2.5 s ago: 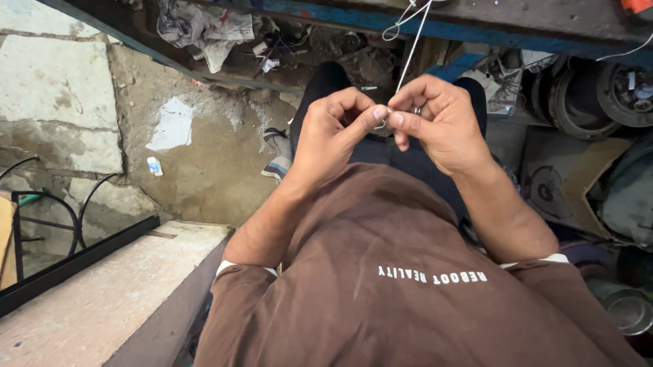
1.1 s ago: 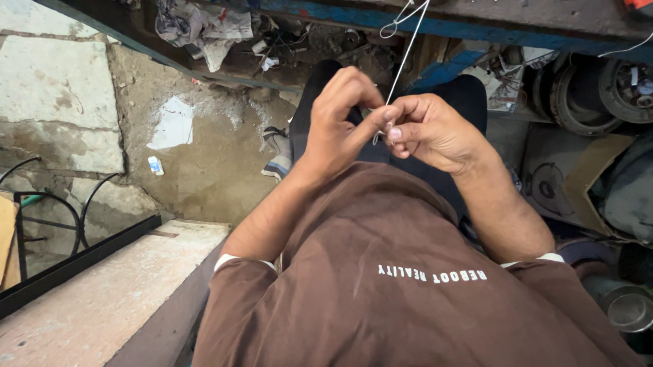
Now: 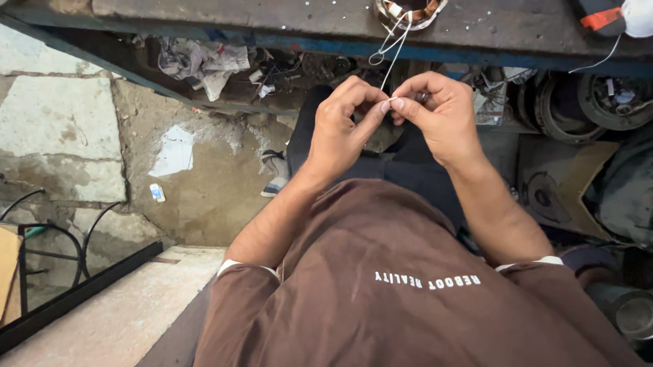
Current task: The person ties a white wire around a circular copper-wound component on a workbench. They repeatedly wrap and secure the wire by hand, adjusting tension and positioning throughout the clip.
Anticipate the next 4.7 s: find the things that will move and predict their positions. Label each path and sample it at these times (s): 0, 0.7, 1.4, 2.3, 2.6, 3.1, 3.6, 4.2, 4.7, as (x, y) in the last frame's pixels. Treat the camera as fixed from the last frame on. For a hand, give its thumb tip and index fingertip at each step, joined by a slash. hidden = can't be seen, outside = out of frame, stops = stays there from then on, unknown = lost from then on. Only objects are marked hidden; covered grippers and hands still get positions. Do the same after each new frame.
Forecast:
left hand: (386, 106)/(385, 100) (382, 102)/(381, 93) (388, 105)/(388, 95) (385, 103)/(384, 96) (391, 103)/(390, 100) (383, 101)/(385, 104) (377, 96)/(380, 92) (375, 102)/(377, 95) (370, 104)/(376, 97)
right hand: (396, 101)/(399, 93) (399, 101)/(412, 94) (396, 96)/(409, 93) (397, 95)/(409, 89) (400, 93)/(414, 86) (398, 97)/(396, 89) (395, 97)/(393, 90) (399, 92)/(395, 79) (402, 90)/(403, 82)

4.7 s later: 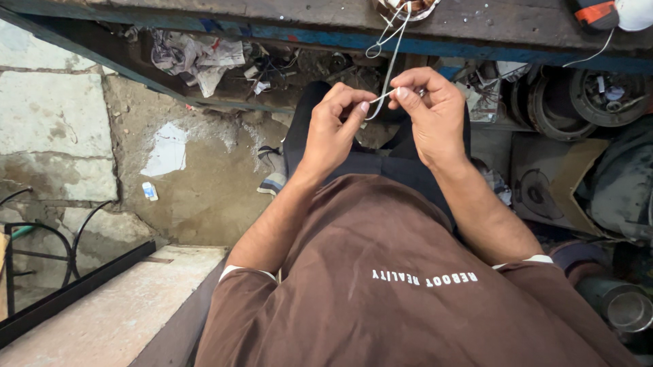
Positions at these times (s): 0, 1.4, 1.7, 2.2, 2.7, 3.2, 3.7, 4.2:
white binding string: (387, 80) (372, 82) (370, 82) (382, 80) (383, 71) (383, 73) (386, 72) (380, 73)
left hand: (366, 104)/(371, 97) (363, 108)/(361, 117) (359, 108)/(363, 116) (360, 115)/(359, 97) (378, 109)/(382, 96) (377, 107)/(373, 102) (379, 115)/(377, 104) (376, 107)/(378, 97)
right hand: (397, 90)/(398, 83) (387, 106)/(386, 97) (391, 102)/(388, 99) (383, 118)/(382, 108) (376, 116)/(374, 114) (389, 101)/(383, 99) (385, 98)/(384, 96) (391, 97)/(395, 87)

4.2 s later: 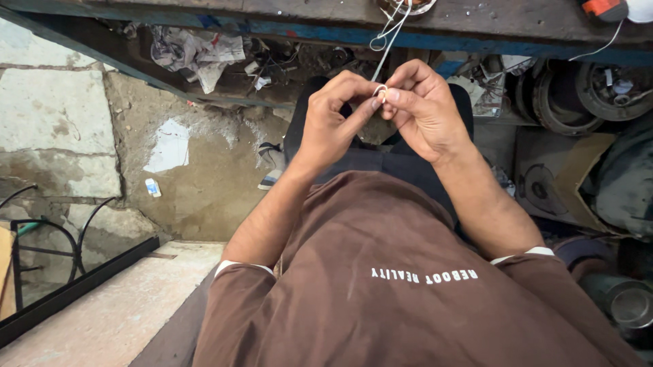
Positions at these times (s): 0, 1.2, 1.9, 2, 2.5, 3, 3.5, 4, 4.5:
white binding string: (381, 65) (387, 63) (378, 65) (373, 66) (374, 77) (375, 70) (378, 76) (370, 77) (382, 83)
left hand: (377, 101)/(379, 90) (380, 99)/(387, 92) (369, 93)/(370, 95) (362, 90)/(363, 92) (354, 89)/(355, 91) (387, 108)/(387, 100) (374, 105)/(372, 97) (374, 99)/(372, 98) (365, 95)/(363, 96)
right hand: (392, 90)/(396, 80) (390, 91)/(395, 85) (389, 96)/(392, 93) (395, 92)/(398, 89) (397, 94)/(400, 90) (393, 96)/(395, 92) (406, 88)/(407, 85) (422, 74)/(421, 69) (421, 74)/(418, 70)

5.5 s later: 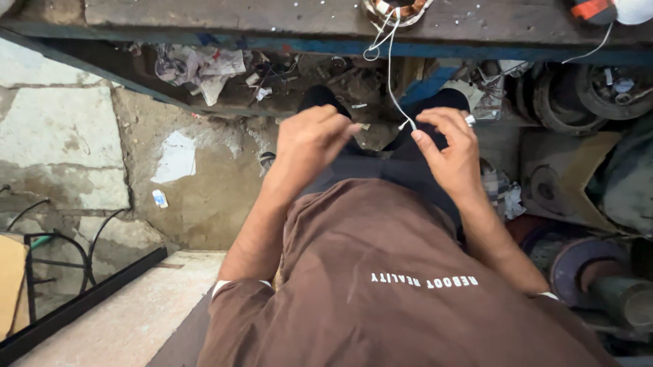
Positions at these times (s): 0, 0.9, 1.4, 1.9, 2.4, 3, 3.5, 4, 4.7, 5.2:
white binding string: (390, 82) (405, 144) (391, 104) (425, 88) (441, 86) (418, 87) (415, 86) (420, 85) (399, 75) (401, 86)
left hand: (357, 130)/(342, 133) (417, 152)/(400, 150) (419, 184)/(416, 175) (404, 41)/(406, 5) (401, 10)/outside (397, 5)/outside (394, 5)/outside (386, 10)/outside (413, 124)/(427, 106) (379, 88)/(385, 89)
right hand: (417, 131)/(421, 118) (574, 131)/(555, 149) (407, 96)/(397, 87) (434, 107)/(430, 124) (456, 117)/(445, 125) (450, 92)/(444, 110) (445, 91)/(440, 110) (451, 88)/(447, 106) (408, 130)/(397, 140) (467, 85)/(436, 81)

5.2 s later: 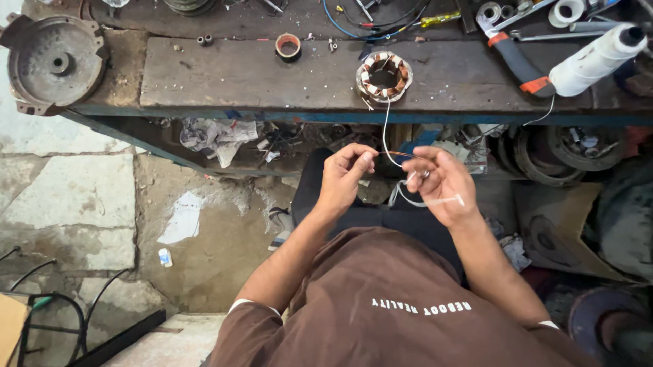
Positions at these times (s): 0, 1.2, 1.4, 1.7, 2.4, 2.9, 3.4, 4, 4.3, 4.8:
white binding string: (389, 155) (411, 158) (396, 145) (394, 160) (351, 129) (375, 114) (377, 75) (350, 105) (347, 117) (339, 110)
left hand: (372, 156)/(377, 156) (315, 356)/(323, 347) (330, 337)/(335, 336) (342, 193)/(342, 195) (359, 181)/(356, 176) (371, 94)/(359, 85) (399, 113)/(389, 107) (406, 119)/(405, 114) (395, 129)/(398, 136) (342, 115)/(348, 119)
right hand: (440, 154)/(416, 151) (408, 69)/(406, 64) (402, 74)/(396, 67) (402, 77)/(394, 74) (387, 79)/(384, 70) (385, 81)/(387, 68) (388, 82)/(385, 79) (392, 92)/(381, 82) (384, 94)/(378, 83) (381, 105)/(381, 86)

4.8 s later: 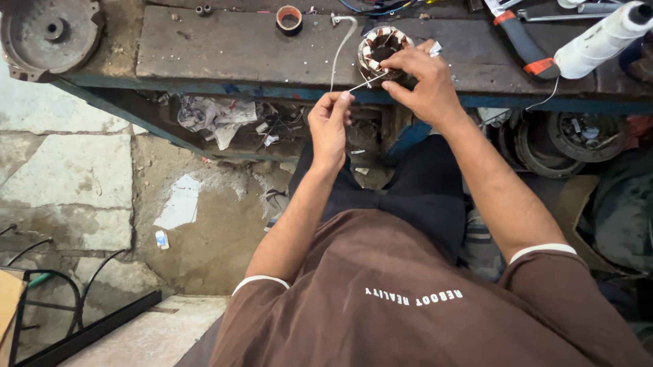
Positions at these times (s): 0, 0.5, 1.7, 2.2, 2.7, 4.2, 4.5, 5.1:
white binding string: (342, 90) (383, 63) (400, 47) (378, 87) (440, 117) (386, 82) (388, 82) (420, 104)
left hand: (346, 95)/(351, 100) (375, 62)/(353, 29) (388, 59)/(387, 37) (394, 44)/(390, 13) (449, 44)/outside (415, 36)/(412, 1) (419, 45)/(414, 6) (392, 42)/(392, 23)
right hand: (387, 85)/(388, 65) (395, 79)/(391, 63) (394, 80)/(401, 81) (444, 114)/(447, 118) (539, 214)/(540, 217) (378, 104)/(384, 94) (384, 92)/(386, 89) (441, 130)/(444, 150)

